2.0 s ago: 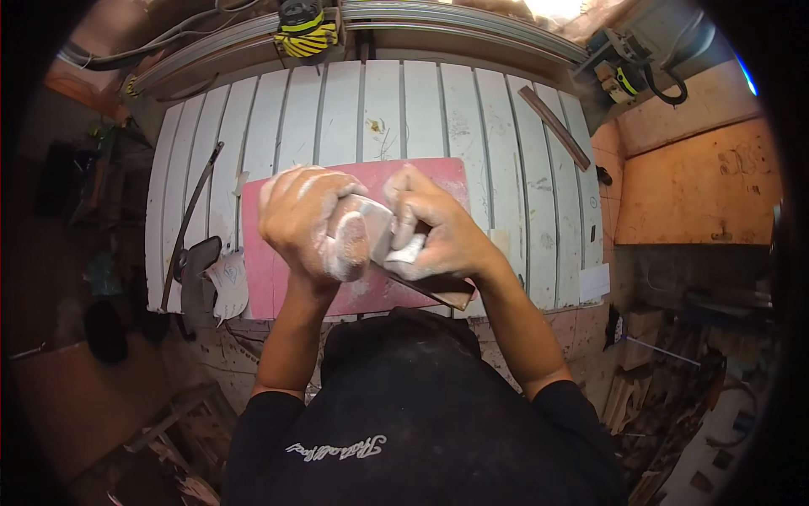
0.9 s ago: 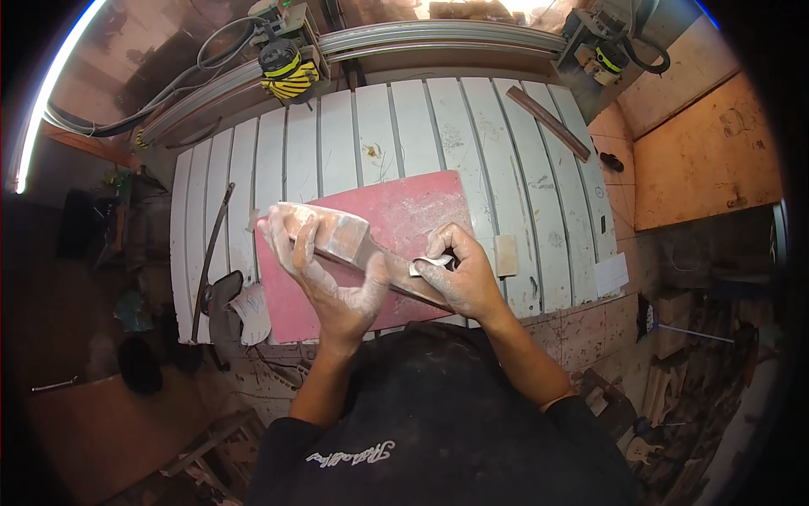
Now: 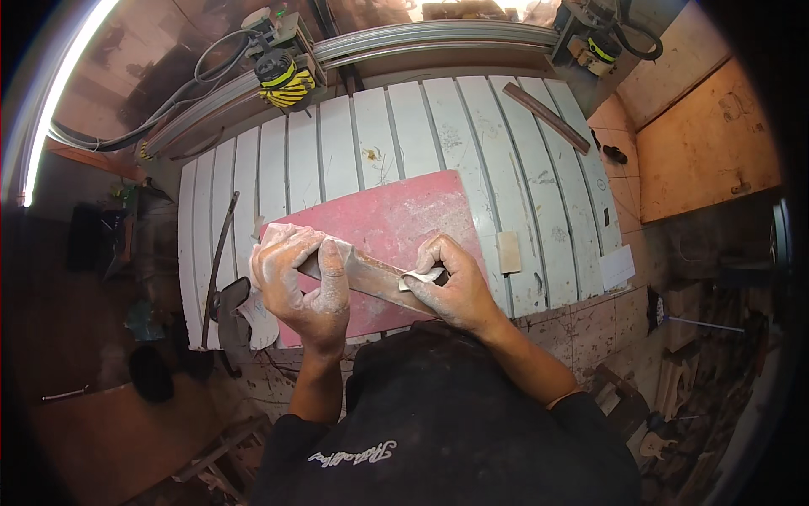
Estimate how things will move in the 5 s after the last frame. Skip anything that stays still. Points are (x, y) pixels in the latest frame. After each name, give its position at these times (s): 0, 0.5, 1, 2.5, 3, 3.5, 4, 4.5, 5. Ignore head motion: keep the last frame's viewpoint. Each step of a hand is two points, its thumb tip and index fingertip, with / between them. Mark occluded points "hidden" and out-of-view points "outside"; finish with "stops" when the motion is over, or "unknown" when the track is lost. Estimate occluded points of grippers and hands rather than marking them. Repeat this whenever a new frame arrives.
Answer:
wooden guitar body: (362, 272) (358, 268) (362, 266) (374, 264) (370, 268) (382, 256) (382, 255) stops
piece of sandpaper: (422, 276) (424, 273) (471, 262) (448, 276) (455, 279) (475, 281) (481, 279) (480, 277) (473, 271)
left hand: (338, 248)/(322, 239) (366, 263)/(324, 231) (407, 286)/(324, 237) (357, 216)/(344, 213) (347, 223)/(339, 221) (350, 196)/(345, 198) (356, 203)/(346, 202) (355, 196)/(344, 196) (356, 198)/(344, 195)
right hand: (408, 280)/(424, 272) (410, 275)/(428, 268) (453, 261)/(466, 257) (430, 293)/(442, 266) (431, 293)/(446, 259) (448, 281)/(474, 268) (459, 283)/(480, 271) (457, 283)/(479, 271) (451, 279)/(470, 261)

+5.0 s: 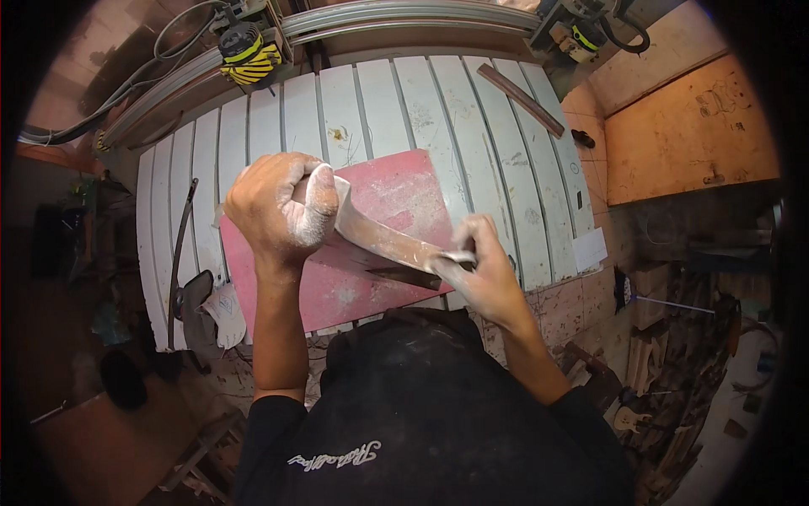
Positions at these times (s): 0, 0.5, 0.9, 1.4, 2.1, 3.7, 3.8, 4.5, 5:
wooden guitar body: (360, 235) (362, 237) (367, 235) (368, 237) (362, 232) (365, 241) (365, 238) (359, 253) (361, 248)
piece of sandpaper: (455, 257) (448, 255) (463, 256) (465, 262) (462, 257) (462, 255) (461, 247) (477, 232) (470, 228)
left hand: (332, 179)/(317, 176) (337, 178)/(320, 177) (336, 168)/(321, 169) (339, 180)/(323, 171) (336, 173)/(316, 167) (329, 170)/(312, 172) (331, 172)/(313, 172) (328, 200)/(311, 191) (329, 190)/(311, 186)
right hand: (431, 265)/(452, 247) (426, 271)/(450, 251) (437, 255)/(462, 243) (438, 255)/(461, 244) (433, 260)/(456, 244) (433, 256)/(455, 243) (434, 247)/(456, 236) (458, 215)/(471, 206) (434, 238)/(467, 200)

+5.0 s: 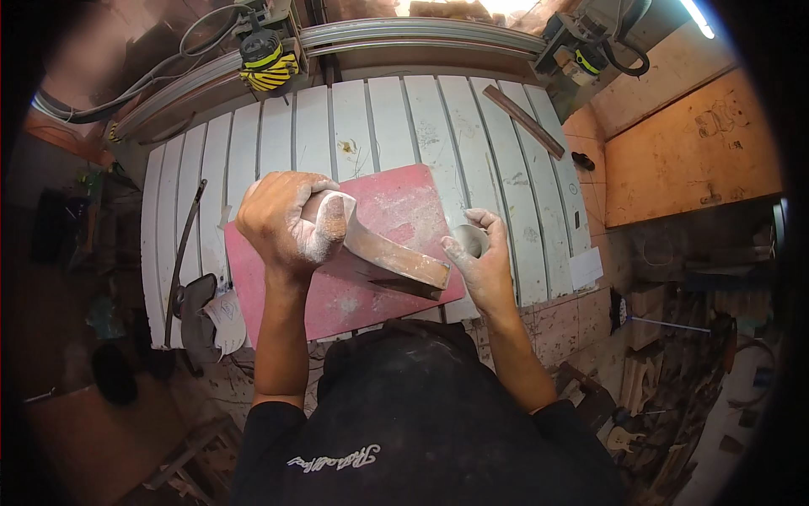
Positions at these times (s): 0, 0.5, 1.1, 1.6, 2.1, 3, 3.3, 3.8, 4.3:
piece of sandpaper: (469, 240) (476, 245) (470, 254) (467, 253) (469, 256) (395, 254) (379, 195) (427, 200) (452, 255)
left hand: (342, 195)/(323, 192) (339, 192)/(322, 191) (342, 204)/(322, 196) (333, 208)/(320, 201) (331, 213)/(319, 203) (328, 211)/(320, 204) (331, 201)/(320, 197) (334, 197)/(322, 194) (331, 214)/(320, 204)
right hand: (435, 248)/(467, 214) (447, 251)/(470, 220) (446, 269)/(458, 230) (445, 269)/(453, 233) (446, 272)/(450, 243) (383, 302)/(362, 221) (349, 249)/(344, 167) (395, 237)/(394, 189) (434, 271)/(413, 243)

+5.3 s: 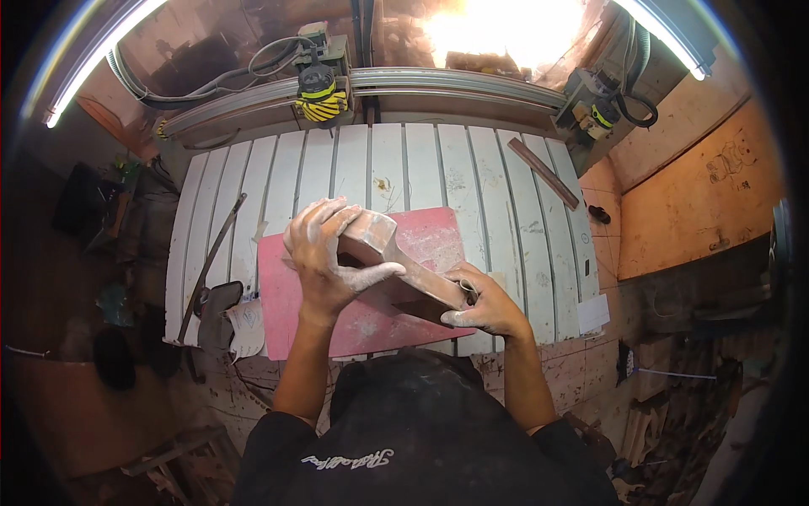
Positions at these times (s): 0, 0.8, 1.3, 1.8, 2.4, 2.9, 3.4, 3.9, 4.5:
wooden guitar body: (393, 263) (386, 257) (370, 249) (325, 246) (372, 263) (391, 256) (377, 241) stops
piece of sandpaper: (466, 291) (469, 288) (450, 299) (370, 305) (440, 309) (483, 275) (489, 242) (492, 214) (478, 212)
small tan sanding block: (498, 282) (498, 282) (498, 282) (498, 282) (498, 282) (496, 287) (494, 291) (504, 237) (483, 216)
left hand: (398, 260)/(353, 211) (367, 221)/(357, 201) (438, 328)/(344, 239) (358, 354)/(320, 259) (382, 305)/(407, 275) (449, 285)/(453, 261) (479, 229)/(462, 225) (471, 208)/(452, 209) (468, 199)/(453, 202)
right hand: (441, 323)/(437, 286) (444, 313)/(442, 282) (413, 316)/(420, 284) (339, 338)/(361, 296) (420, 309)/(411, 301) (481, 277)/(476, 273) (491, 275)/(508, 268) (480, 246)/(516, 221) (443, 233)/(485, 209)

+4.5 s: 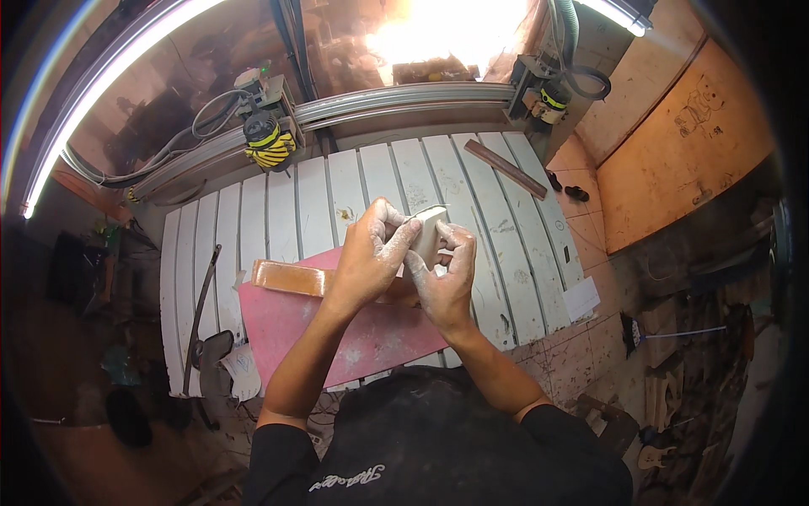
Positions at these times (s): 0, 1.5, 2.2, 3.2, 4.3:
wooden guitar body: (326, 283) (326, 283) (367, 287) (396, 289) (504, 323)
piece of sandpaper: (429, 233) (465, 250) (433, 288) (411, 241) (522, 310)
small tan sanding block: (430, 238) (465, 250) (435, 288) hidden hidden
left hand: (415, 223)/(402, 228) (445, 263)/(432, 233) (393, 293)/(389, 277) (405, 302)/(363, 282) (473, 316)/(448, 313)
right hand: (400, 258)/(437, 227) (469, 250)/(465, 237) (432, 290)/(430, 274) (417, 273)/(410, 245) (502, 307)/(495, 286)

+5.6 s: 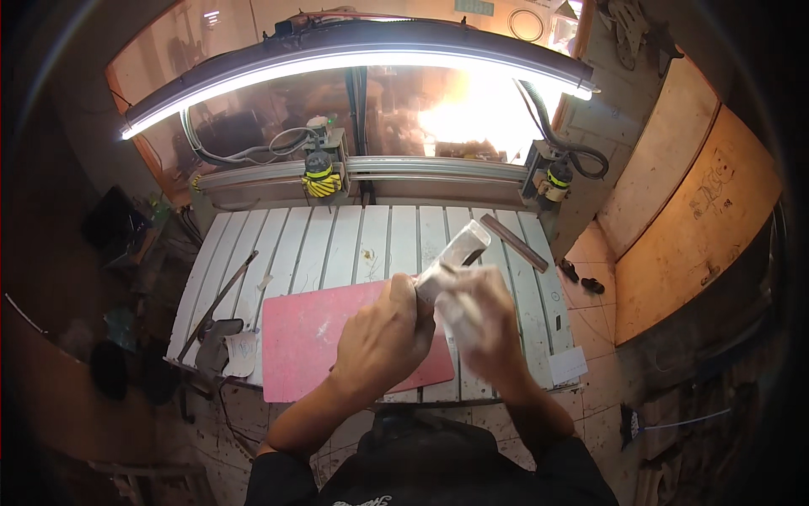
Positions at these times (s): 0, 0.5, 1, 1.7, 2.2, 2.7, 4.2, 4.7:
piece of sandpaper: (460, 301) (453, 310) (445, 313) (446, 313) (447, 317) (456, 315) (461, 301) (460, 298)
left hand: (424, 311)/(405, 302) (426, 322)/(406, 309) (422, 322)/(403, 309) (422, 328)/(406, 305) (425, 323)/(407, 311) (428, 330)/(411, 311) (426, 317)/(408, 297) (426, 322)/(406, 311)
right hand: (441, 298)/(445, 283) (443, 305)/(446, 289) (437, 314)/(442, 297) (438, 318)/(442, 302) (442, 319)/(445, 302) (445, 322)/(450, 307) (433, 319)/(436, 301) (438, 310)/(444, 293)

